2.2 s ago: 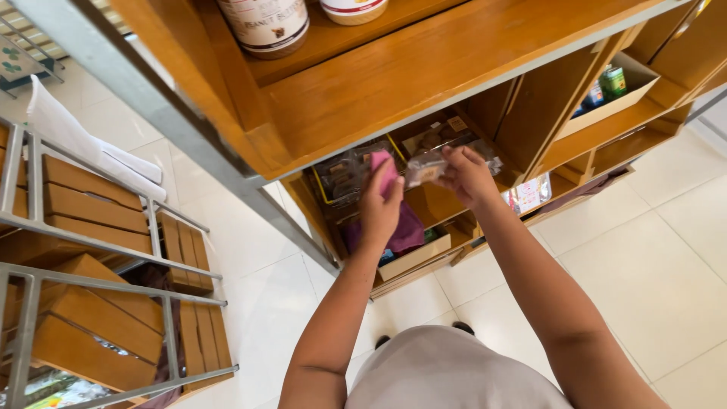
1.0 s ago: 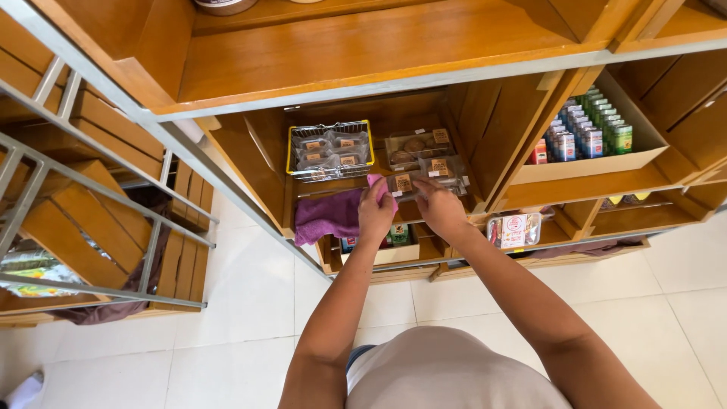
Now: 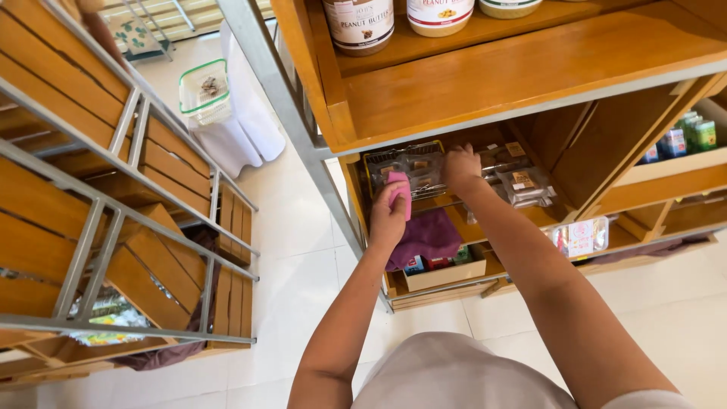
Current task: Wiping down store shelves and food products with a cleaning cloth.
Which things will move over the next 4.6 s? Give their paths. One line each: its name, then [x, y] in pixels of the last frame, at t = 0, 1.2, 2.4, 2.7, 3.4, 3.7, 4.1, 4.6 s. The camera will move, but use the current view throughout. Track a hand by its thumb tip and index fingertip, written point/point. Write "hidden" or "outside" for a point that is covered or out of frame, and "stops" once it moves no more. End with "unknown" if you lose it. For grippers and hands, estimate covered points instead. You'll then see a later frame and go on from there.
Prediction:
pink cleaning cloth: [399, 192] [482, 202] [414, 180] [422, 183] [521, 178] [523, 187] [495, 222] [423, 230]
clear snack packet with orange label: [426, 176] [512, 190] [506, 200] [506, 200] hidden hidden hidden hidden
clear snack packet with orange label: [442, 166] [442, 166] [430, 160] [447, 154] [531, 163] [525, 175] [482, 192] [482, 192]
left hand: [402, 195]/[404, 183] [498, 211]/[489, 193] [416, 182]/[415, 165] [426, 184]/[425, 168] [532, 179]/[523, 165] [532, 193]/[527, 174] [498, 225]/[489, 207] [426, 230]/[416, 212]
right hand: [443, 167]/[449, 159] [521, 179]/[521, 180] [447, 152]/[444, 151] [466, 149]/[469, 148] [549, 171]/[551, 150] [546, 189]/[550, 164] [553, 222]/[537, 205] [463, 202]/[455, 194]

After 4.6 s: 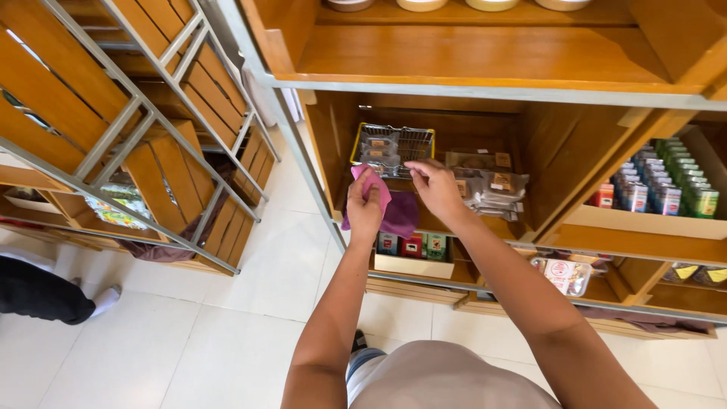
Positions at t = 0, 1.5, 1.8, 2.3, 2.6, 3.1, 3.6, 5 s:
pink cleaning cloth: [371, 187] [348, 178] [352, 173] [386, 185] [379, 188] [394, 183] [378, 169] [345, 137]
clear snack packet with orange label: [376, 153] [369, 150] [386, 132] [411, 199] [417, 198] [421, 189] [423, 183] [423, 183]
left hand: [373, 188]/[370, 170] [348, 179]/[350, 164] [355, 177]/[356, 161] [403, 197]/[396, 182] [398, 197]/[388, 182] [412, 195]/[406, 183] [389, 176]/[389, 169] [344, 142]/[348, 125]
right hand: [412, 172]/[407, 163] [382, 141]/[380, 140] [405, 117]/[404, 114] [436, 197]/[428, 195] [437, 212]/[432, 208] [437, 209]/[432, 211] [417, 202]/[416, 210] [373, 130]/[377, 118]

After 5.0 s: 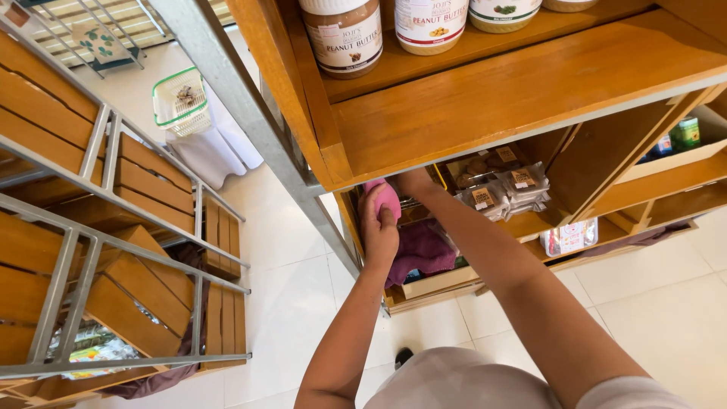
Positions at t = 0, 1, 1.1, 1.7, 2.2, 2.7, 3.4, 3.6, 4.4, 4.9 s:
pink cleaning cloth: [384, 199] [481, 208] [479, 213] [422, 261] [408, 242] [428, 251] [417, 260] [413, 263] [423, 241] [515, 244]
dark purple cloth: [420, 251] [420, 251] [420, 251] [420, 251] [437, 240] [439, 262] [436, 254] stops
yellow-rimmed wire basket: [409, 195] [409, 195] [409, 195] [409, 195] [409, 195] [409, 195] [406, 180] [404, 179] [467, 189] [517, 208]
left hand: [384, 205]/[383, 184] [492, 219]/[491, 197] [488, 224]/[487, 202] [431, 269]/[422, 248] [413, 256]/[412, 234] [438, 256]/[422, 229] [421, 265]/[412, 251] [418, 266]/[408, 251] [430, 248]/[408, 227] [505, 251]/[498, 227]
right hand: [386, 171]/[384, 156] [531, 195]/[529, 189] [532, 196]/[528, 190] [489, 269]/[478, 261] [432, 263]/[426, 241] [429, 223]/[413, 221] [411, 186]/[402, 188] [406, 191]/[403, 191] [485, 215]/[477, 210] [534, 242]/[520, 225]

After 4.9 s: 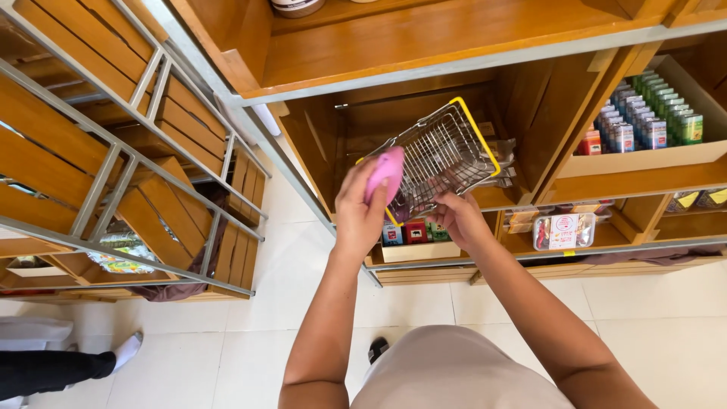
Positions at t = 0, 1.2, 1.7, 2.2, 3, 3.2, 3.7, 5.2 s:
pink cleaning cloth: [386, 174] [527, 206] [508, 238] [506, 244] [507, 221] [428, 214] [396, 186] [399, 158]
yellow-rimmed wire basket: [432, 161] [492, 198] [504, 209] [512, 202] [495, 213] [479, 212] [471, 208] [457, 209]
left hand: [378, 179]/[371, 156] [497, 205]/[517, 184] [492, 220]/[486, 209] [491, 230]/[485, 222] [485, 217]/[490, 190] [422, 202]/[418, 181] [393, 185]/[388, 173] [383, 222]/[393, 196]
right hand: [443, 195]/[439, 181] [510, 227]/[502, 213] [521, 232]/[516, 218] [527, 233]/[526, 214] [510, 238]/[503, 226] [503, 235]/[492, 228] [491, 234]/[483, 230] [481, 232]/[464, 229]

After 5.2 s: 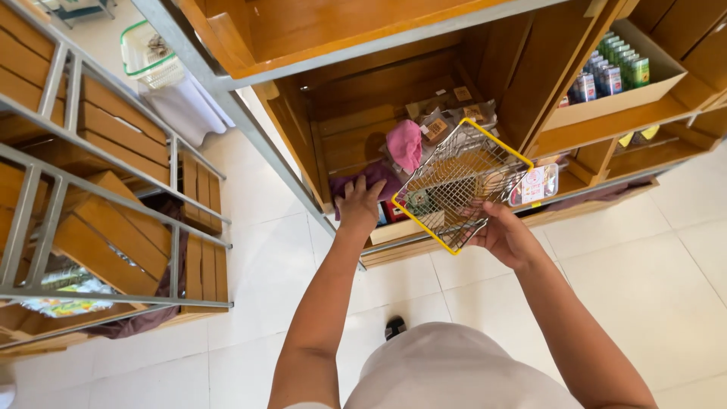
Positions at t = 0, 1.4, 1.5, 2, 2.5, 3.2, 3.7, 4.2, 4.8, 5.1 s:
dark purple cloth: [369, 182] [448, 180] [457, 182] [454, 209] [454, 167] [461, 236] [473, 266] [491, 252] [465, 259] [454, 237]
yellow-rimmed wire basket: [462, 185] [460, 205] [458, 202] [475, 201] [476, 221] [492, 245] [495, 244] [480, 255] [487, 271] [485, 271]
left hand: [377, 210]/[383, 182] [449, 211]/[467, 190] [463, 213]/[483, 190] [454, 234]/[455, 232] [476, 215]/[483, 190] [483, 272]/[488, 258] [501, 302]/[515, 280] [504, 288]/[529, 265] [485, 282]/[485, 270] [483, 270]/[482, 252]
right hand: [488, 205]/[468, 204] [481, 230]/[470, 216] [482, 228]/[475, 213] [495, 229]/[502, 200] [502, 239]/[504, 217] [516, 276]/[517, 239] [520, 277]/[514, 245] [514, 279]/[502, 254] [515, 271]/[510, 253] [518, 263]/[507, 262]

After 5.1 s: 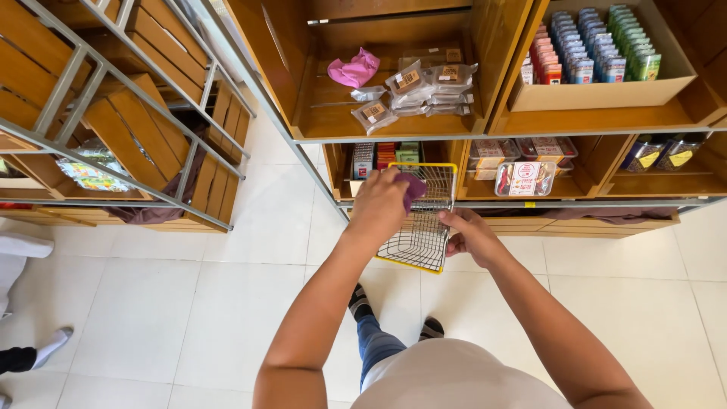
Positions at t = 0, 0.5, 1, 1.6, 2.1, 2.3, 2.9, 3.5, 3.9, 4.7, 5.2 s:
dark purple cloth: [409, 189] [440, 205] [439, 179] [387, 188] [358, 213] [352, 204] [334, 170] [374, 143] [382, 151] [332, 142] [329, 155]
yellow-rimmed wire basket: [416, 217] [428, 214] [433, 239] [433, 210] [409, 171] [404, 156] [397, 146] [358, 198] [369, 199] [390, 172] [379, 91]
left hand: [398, 205]/[404, 189] [426, 208]/[433, 206] [408, 177]/[437, 174] [378, 193]/[386, 173] [348, 216]/[350, 195] [343, 209]/[342, 188] [320, 170]/[326, 156] [343, 134]/[363, 134] [384, 173]/[390, 180] [319, 133]/[335, 125] [317, 158]/[323, 140]
right hand: [443, 212]/[443, 218] [453, 214]/[445, 220] [459, 236]/[456, 217] [465, 206]/[449, 206] [438, 177]/[422, 185] [429, 171]/[417, 179] [422, 159]/[419, 160] [371, 197]/[383, 173] [371, 194]/[390, 164] [415, 157]/[400, 161] [402, 107]/[387, 118]

